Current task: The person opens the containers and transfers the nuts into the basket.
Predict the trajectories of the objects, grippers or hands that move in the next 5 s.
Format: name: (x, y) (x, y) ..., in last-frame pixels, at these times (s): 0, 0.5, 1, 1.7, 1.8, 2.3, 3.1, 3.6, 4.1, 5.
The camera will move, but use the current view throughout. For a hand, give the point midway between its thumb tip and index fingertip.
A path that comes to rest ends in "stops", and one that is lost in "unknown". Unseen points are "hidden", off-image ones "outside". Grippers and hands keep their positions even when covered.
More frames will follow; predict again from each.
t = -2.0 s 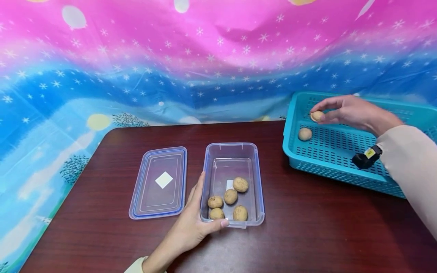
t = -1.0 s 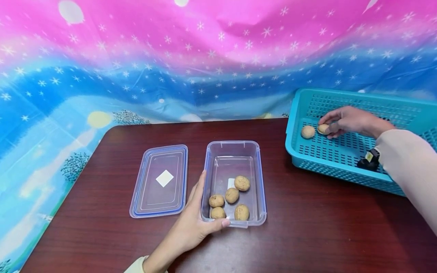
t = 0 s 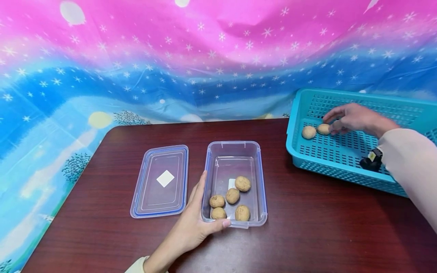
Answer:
walnut with dark spots: (217, 201) (217, 201) (217, 201) (217, 201) (217, 201) (217, 201) (217, 201) (217, 201) (220, 199) (218, 186)
right hand: (330, 122) (336, 117) (331, 110) (276, 141) (266, 151) (237, 177) (217, 198) (217, 205) (219, 204) (217, 188)

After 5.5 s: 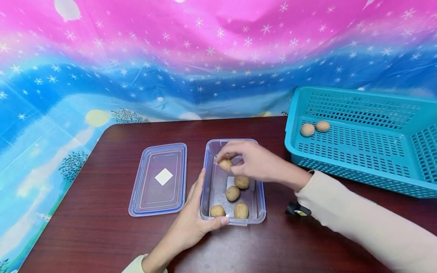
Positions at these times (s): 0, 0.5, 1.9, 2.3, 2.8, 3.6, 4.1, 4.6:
walnut with dark spots: (225, 165) (272, 126) (340, 122) (338, 126) (337, 130) stops
right hand: (225, 167) (271, 127) (341, 120) (341, 126) (342, 124) (342, 103) (311, 110) (263, 148)

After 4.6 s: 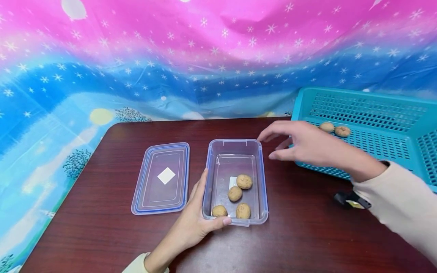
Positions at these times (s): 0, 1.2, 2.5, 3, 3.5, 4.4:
oval tan walnut: (219, 211) (219, 211) (221, 200) (234, 176) (267, 144) (324, 119)
right hand: (266, 148) (219, 212) (222, 204) (235, 180) (266, 147) (326, 118)

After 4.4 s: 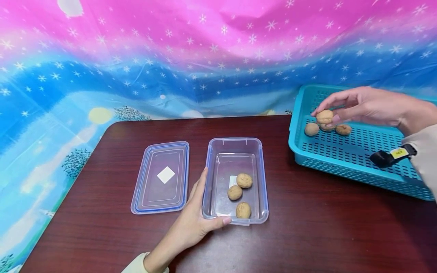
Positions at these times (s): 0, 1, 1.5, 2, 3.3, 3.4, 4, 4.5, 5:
oval tan walnut: (325, 118) (329, 135) stops
right hand: (327, 117) (329, 134) (331, 132) (332, 127) (274, 149) (267, 154) (238, 182) (231, 193) (227, 197)

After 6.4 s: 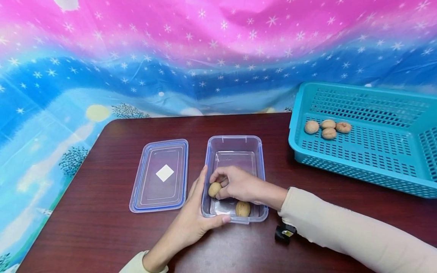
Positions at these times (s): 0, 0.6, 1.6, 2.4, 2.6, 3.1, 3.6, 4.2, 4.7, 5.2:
small brown walnut: (215, 190) (216, 188) (250, 151) (331, 104) (345, 105) (358, 113) (359, 125) (360, 129) stops
right hand: (214, 193) (215, 192) (249, 153) (334, 104) (347, 105) (360, 113) (366, 122) (368, 125) (372, 109) (341, 106)

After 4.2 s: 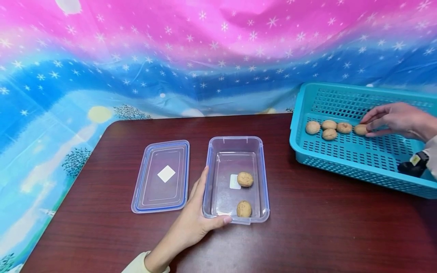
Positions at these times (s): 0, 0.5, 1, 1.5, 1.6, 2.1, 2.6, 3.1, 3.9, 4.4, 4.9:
large wrinkled walnut: (245, 179) (245, 179) (245, 179) (245, 179) (245, 179) (245, 179) (245, 179) (245, 180) (245, 179) (241, 177) (238, 174)
right hand: (369, 125) (373, 109) (342, 106) (295, 123) (285, 131) (246, 163) (238, 179) (245, 185) (249, 185) (244, 186) (242, 179)

